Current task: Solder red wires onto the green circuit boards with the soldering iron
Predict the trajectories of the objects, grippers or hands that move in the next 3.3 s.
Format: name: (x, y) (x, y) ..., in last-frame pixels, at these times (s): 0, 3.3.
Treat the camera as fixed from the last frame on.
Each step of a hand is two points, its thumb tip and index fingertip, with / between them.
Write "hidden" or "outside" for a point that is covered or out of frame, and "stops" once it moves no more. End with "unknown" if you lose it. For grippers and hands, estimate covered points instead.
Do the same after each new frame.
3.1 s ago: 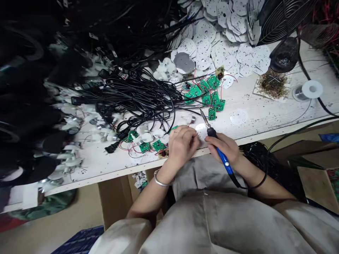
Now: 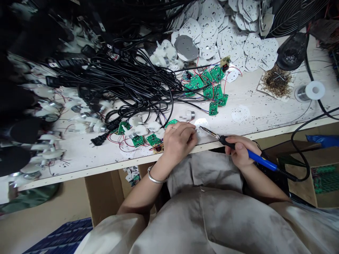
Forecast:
blue soldering iron: (244, 150) (246, 128)
white round LED plate: (201, 126) (178, 139)
left hand: (193, 131)/(195, 134) (171, 145)/(178, 140)
right hand: (235, 144)/(225, 140) (232, 133)/(238, 118)

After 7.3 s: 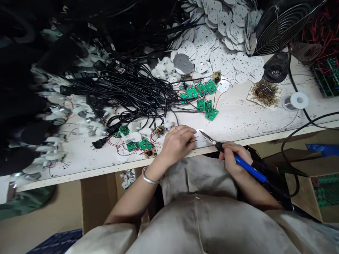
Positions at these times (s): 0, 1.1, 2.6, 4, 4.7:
blue soldering iron: hidden (227, 159) (291, 132) hidden (234, 158)
left hand: (191, 138)/(193, 141) (189, 138)/(191, 142) (197, 144)/(200, 142) (195, 138)/(197, 142) (194, 139)/(195, 143)

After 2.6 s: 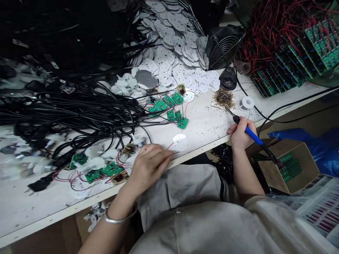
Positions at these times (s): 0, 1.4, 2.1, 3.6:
blue soldering iron: (247, 129) hidden (207, 162) (210, 160)

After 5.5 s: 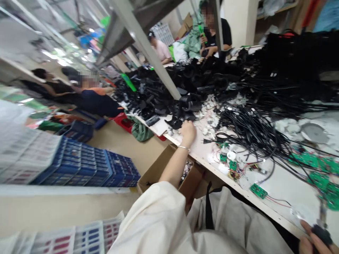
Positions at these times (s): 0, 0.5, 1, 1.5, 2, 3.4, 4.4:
blue soldering iron: hidden hidden (309, 240) (304, 248) (312, 246) outside outside
small motor with white plastic mount: hidden hidden (196, 126) (285, 176) hidden (305, 182) (305, 182)
left hand: (192, 126)/(190, 125) (198, 135)/(198, 135) (200, 124)/(202, 127) (302, 170)/(291, 167) (301, 182)/(292, 180) (289, 200)/(290, 204) (288, 200)/(291, 205)

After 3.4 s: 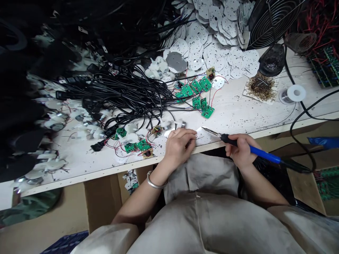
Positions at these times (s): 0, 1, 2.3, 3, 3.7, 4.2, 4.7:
blue soldering iron: (246, 147) (245, 144) (241, 150) (238, 151) (239, 150) (246, 150) (262, 144)
white round LED plate: (203, 135) (203, 135) (203, 135) (203, 135) (203, 135) (203, 135) (191, 136)
left hand: (193, 138)/(196, 140) (193, 138)/(196, 140) (193, 140)/(195, 142) (193, 140)/(196, 142) (194, 140)/(195, 142) (194, 140)/(195, 142) (177, 146)/(183, 144)
right hand: (236, 138)/(227, 138) (233, 135)/(226, 137) (233, 146)/(224, 145) (229, 146)/(220, 145) (231, 145)/(222, 144) (238, 143)/(228, 141) (256, 140)/(253, 130)

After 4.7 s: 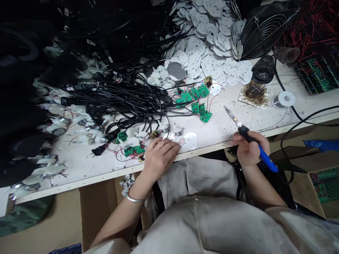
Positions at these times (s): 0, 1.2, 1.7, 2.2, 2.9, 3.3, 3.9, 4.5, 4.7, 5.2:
blue soldering iron: (256, 145) (232, 135) (224, 146) (213, 136) (210, 123) (218, 142) (211, 149) (213, 148) (213, 148) (216, 148)
white round LED plate: hidden (215, 126) (213, 128) (197, 138) hidden hidden (198, 138) (200, 135) stops
green circuit board: (206, 116) (206, 116) (206, 116) (201, 122) (198, 126) (207, 116) stops
left hand: (177, 149)/(182, 148) (196, 128)/(193, 118) (197, 130)/(196, 118) (182, 115)/(183, 114) (193, 130)/(195, 123) (198, 130)/(199, 121) (186, 142)/(188, 140) (192, 139)/(190, 142) (195, 135)/(193, 137) (195, 134)/(195, 137)
right hand: (251, 142)/(248, 133) (225, 134)/(222, 126) (217, 142)/(213, 137) (208, 134)/(204, 128) (204, 121)/(204, 113) (210, 140)/(208, 132) (205, 142)/(199, 138) (208, 142)/(202, 137) (207, 142)/(201, 136) (207, 145)/(206, 135)

